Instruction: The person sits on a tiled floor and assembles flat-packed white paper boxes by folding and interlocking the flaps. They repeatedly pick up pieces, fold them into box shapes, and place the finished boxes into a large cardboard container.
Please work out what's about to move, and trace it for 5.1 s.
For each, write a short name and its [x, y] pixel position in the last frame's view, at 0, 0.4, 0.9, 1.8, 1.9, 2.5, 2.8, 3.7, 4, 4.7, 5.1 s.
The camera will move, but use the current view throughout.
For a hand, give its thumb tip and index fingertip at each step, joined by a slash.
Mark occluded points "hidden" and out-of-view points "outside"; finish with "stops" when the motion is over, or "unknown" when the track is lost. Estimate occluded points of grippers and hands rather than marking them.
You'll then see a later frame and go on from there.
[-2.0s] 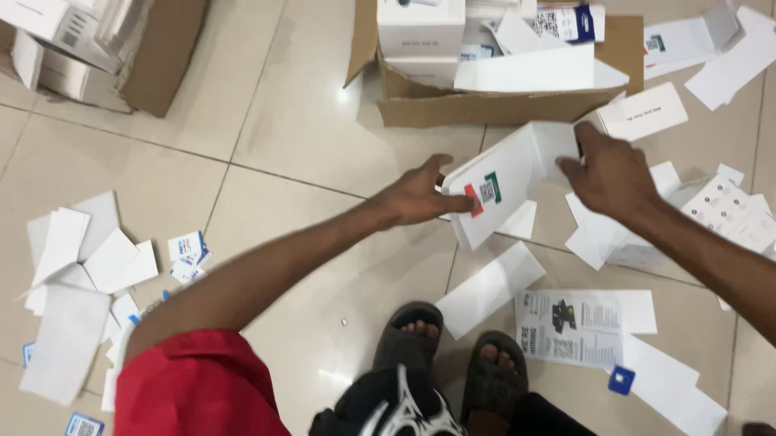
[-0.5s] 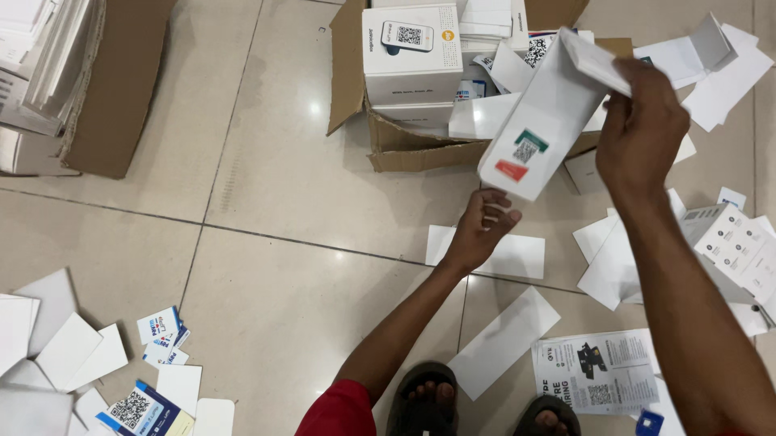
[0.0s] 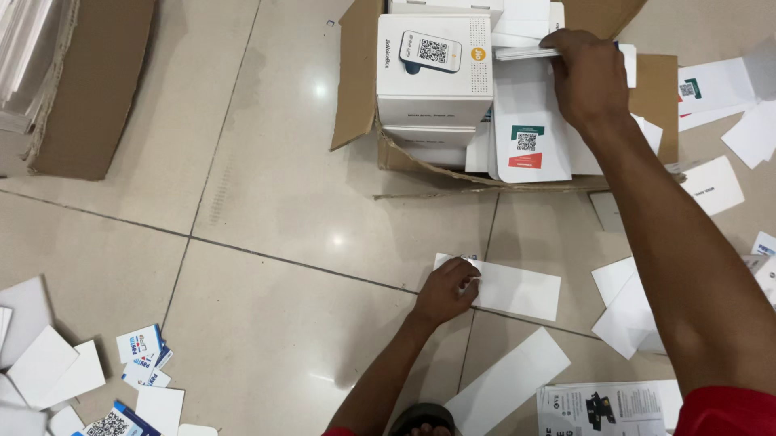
stack of folded white QR stands: [530, 115] [507, 109] [501, 148] stops
printed hiring flyers: [600, 409] [600, 409] [600, 409] [591, 409] [591, 412] [556, 333] [554, 337] [515, 370] [523, 357] [518, 354] [508, 355]
white card strip: [497, 287] [497, 287] [497, 287] [513, 294] [514, 295] [517, 269] stops
white card strip: [507, 383] [507, 383] [507, 383] [519, 361] [520, 363] [519, 328] [524, 331] [604, 416] stops
small blue SIM card: outside outside outside outside outside [612, 392] [605, 391] hidden hidden hidden hidden
white card strip: [671, 404] [671, 404] [671, 404] [662, 393] [662, 397] [657, 386] [633, 392] stops
left hand: [476, 282]/[476, 276] [476, 276]/[477, 271] [470, 286]/[477, 268] [509, 379]/[508, 308] [509, 374]/[510, 306] [524, 369]/[523, 312] [516, 371]/[521, 306] [477, 354]/[486, 342] [477, 343]/[462, 313] [475, 344]/[466, 309] [476, 339]/[471, 310]
right hand: [561, 58]/[549, 45] [534, 65]/[537, 34] [539, 319]/[575, 308] [577, 404]/outside [577, 405]/outside [558, 386]/[600, 376] [566, 391]/[617, 378] [563, 365]/[572, 359] [579, 343]/[586, 339] [548, 353]/[570, 337] [532, 357]/[550, 338]

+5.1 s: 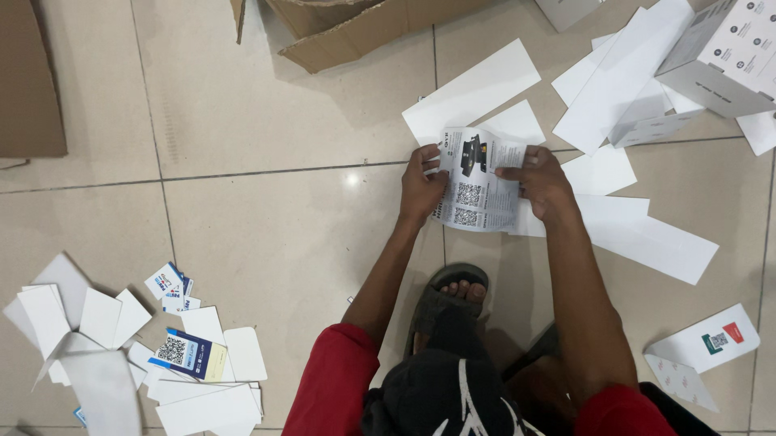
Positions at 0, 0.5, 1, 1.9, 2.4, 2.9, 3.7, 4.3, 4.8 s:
printed hiring flyers: [479, 180] [471, 185] [474, 178] [457, 170] [465, 57] outside outside stops
white card strip: [470, 92] [470, 92] [470, 92] [470, 92] [470, 92] [470, 92] [472, 89] [446, 108] [480, 127]
white card strip: [509, 126] [509, 126] [509, 126] [509, 126] [509, 126] [509, 126] [509, 126] [509, 126] [471, 167]
left hand: [444, 173]/[435, 148] [441, 170]/[437, 150] [437, 155]/[454, 149] [420, 170]/[412, 159] [405, 98]/[391, 68] [416, 119]/[407, 110] [436, 132]/[420, 105] [406, 135]/[401, 125] [415, 158]/[406, 157]
right hand: [499, 172]/[518, 153] [487, 175]/[499, 158] [484, 167]/[475, 150] [501, 180]/[528, 137] [546, 72]/[549, 50] outside [482, 179]/[499, 161] [485, 188]/[497, 169] [489, 184]/[494, 167]

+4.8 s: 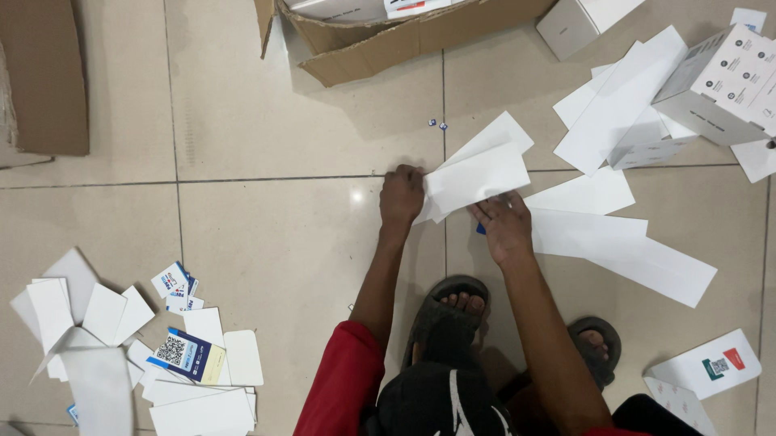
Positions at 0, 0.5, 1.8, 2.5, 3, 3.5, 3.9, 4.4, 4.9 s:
white card strip: [485, 148] [482, 140] [470, 135] [460, 152] [480, 162] [450, 174] outside outside outside
white card strip: [473, 182] [471, 167] [470, 174] [461, 157] [480, 161] [450, 172] outside outside outside
left hand: [422, 175]/[413, 173] [457, 213]/[419, 173] [454, 211]/[429, 163] [429, 183]/[439, 156] [430, 183]/[439, 173] [401, 175]/[396, 156] [396, 139]/[396, 137] [404, 147]/[400, 146] [407, 147]/[406, 146]
right hand: [492, 202]/[497, 186] [490, 202]/[507, 181] [484, 197]/[488, 176] [479, 195]/[492, 171] [497, 168]/[518, 149] [502, 168]/[507, 155] outside outside [547, 157]/[602, 146]

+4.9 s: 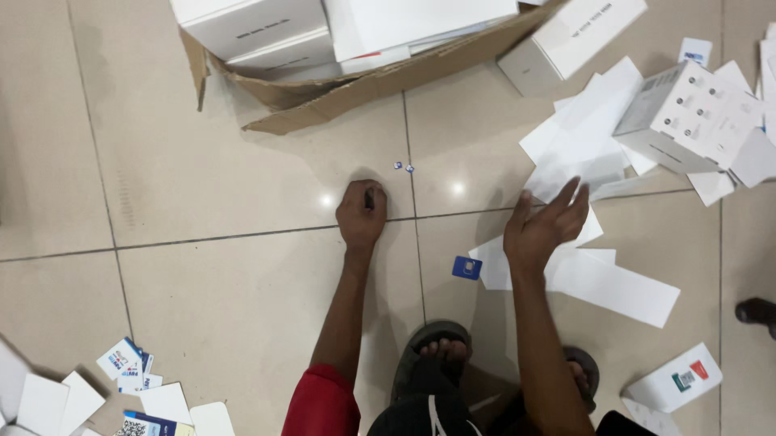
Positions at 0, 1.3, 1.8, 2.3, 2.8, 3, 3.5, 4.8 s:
folded white QR stand: [618, 185] [599, 159] [601, 165] [528, 194] [483, 235] [481, 237] [471, 235] [431, 205]
pair of white card strips: [582, 127] [634, 58] [655, 78] [628, 187] [524, 220] [501, 218] [436, 236] [381, 257]
left hand: [377, 188]/[375, 186] [570, 144]/[555, 89] [562, 152]/[561, 129] [496, 181]/[492, 166] [468, 206]/[443, 186] [459, 209]/[452, 192] [447, 222]/[441, 196] [357, 221]/[324, 196]
right hand: [523, 190]/[578, 177] [557, 162]/[633, 149] [556, 166]/[632, 157] [557, 211]/[553, 203] [524, 230]/[520, 228] [496, 243]/[510, 233] [482, 258]/[492, 243] [445, 249]/[466, 223]

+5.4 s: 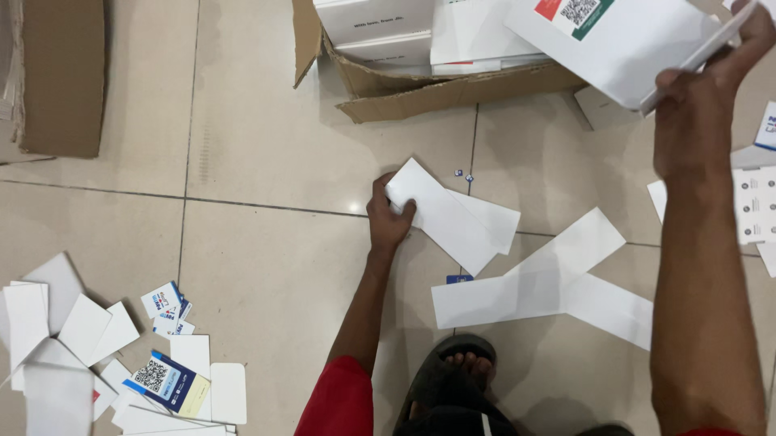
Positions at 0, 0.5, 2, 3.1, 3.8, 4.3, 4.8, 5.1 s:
folded white QR stand: [624, 42] [491, 34] stops
pair of white card strips: [451, 218] [459, 224] [495, 208] [481, 231] [486, 241] [489, 246] [487, 246] [523, 254]
white card strip: [574, 248] [574, 248] [574, 248] [575, 234] [541, 254] [498, 251] [489, 248] [524, 256]
white card strip: [497, 299] [497, 299] [515, 231] [490, 238] [496, 246] [492, 250] [489, 249] [524, 256]
white card strip: [612, 309] [612, 309] [602, 279] [566, 244] [565, 253] [503, 247] [484, 242] [519, 251]
left hand: [412, 200]/[397, 176] [412, 200]/[403, 178] [490, 248]/[487, 187] [512, 263]/[524, 207] [500, 253]/[527, 238] [445, 251]/[417, 204] [449, 241]/[435, 222] [459, 243]/[462, 224]
right hand: [666, 89]/[719, 26] [547, 50]/[597, 6] [576, 299]/[608, 258] [532, 275]/[559, 212] [543, 265]/[558, 247] [540, 281]/[558, 254] [554, 277]/[549, 259] [561, 270]/[597, 252]

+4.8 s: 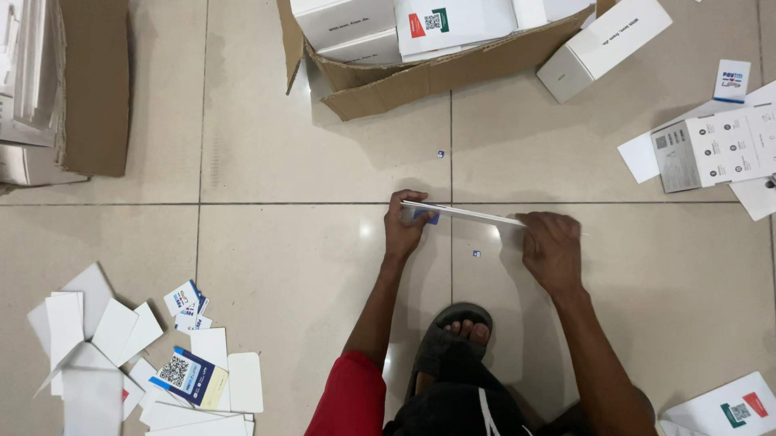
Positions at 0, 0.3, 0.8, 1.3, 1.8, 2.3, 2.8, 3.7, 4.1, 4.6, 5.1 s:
pair of white card strips: [467, 214] [501, 221] [487, 166] [485, 23] [505, 27] [492, 21] outside stops
white card strip: [467, 214] [501, 221] [487, 165] [483, 21] [504, 25] [492, 20] outside stops
white card strip: [467, 214] [501, 221] [487, 166] [485, 23] [505, 27] [492, 21] outside stops
white card strip: [467, 214] [501, 221] [487, 166] [485, 23] [505, 27] [492, 21] outside stops
white box with printed icons: [715, 149] [715, 149] [715, 149] [715, 149] [715, 149] [715, 149] [715, 149] [662, 147] [578, 161] [463, 194] [436, 176]
small Paytm UPI card: [731, 80] [731, 80] [731, 80] [731, 80] [731, 80] [731, 80] [731, 80] [731, 80] [607, 88] [545, 123] [514, 107]
white card strip: [649, 150] [649, 150] [649, 150] [649, 150] [649, 150] [649, 150] [649, 150] [649, 150] [565, 138] [496, 155] [468, 139]
left hand: [433, 215]/[419, 198] [443, 216]/[444, 197] [403, 158]/[400, 143] [423, 157]/[421, 153] [424, 159]/[422, 152] [421, 159]/[420, 154] [418, 159]/[418, 154] [420, 165]/[420, 159] [422, 170]/[419, 162] [414, 172]/[417, 167] [408, 186]/[420, 177]
right hand: [529, 237]/[522, 219] [538, 232]/[569, 212] [539, 175]/[559, 155] [500, 26]/[529, 15] [527, 23]/[533, 4] [525, 35]/outside [516, 33]/outside [630, 161]/[725, 120] [538, 183]/[615, 134] [448, 229]/[484, 160] [456, 226]/[445, 150]

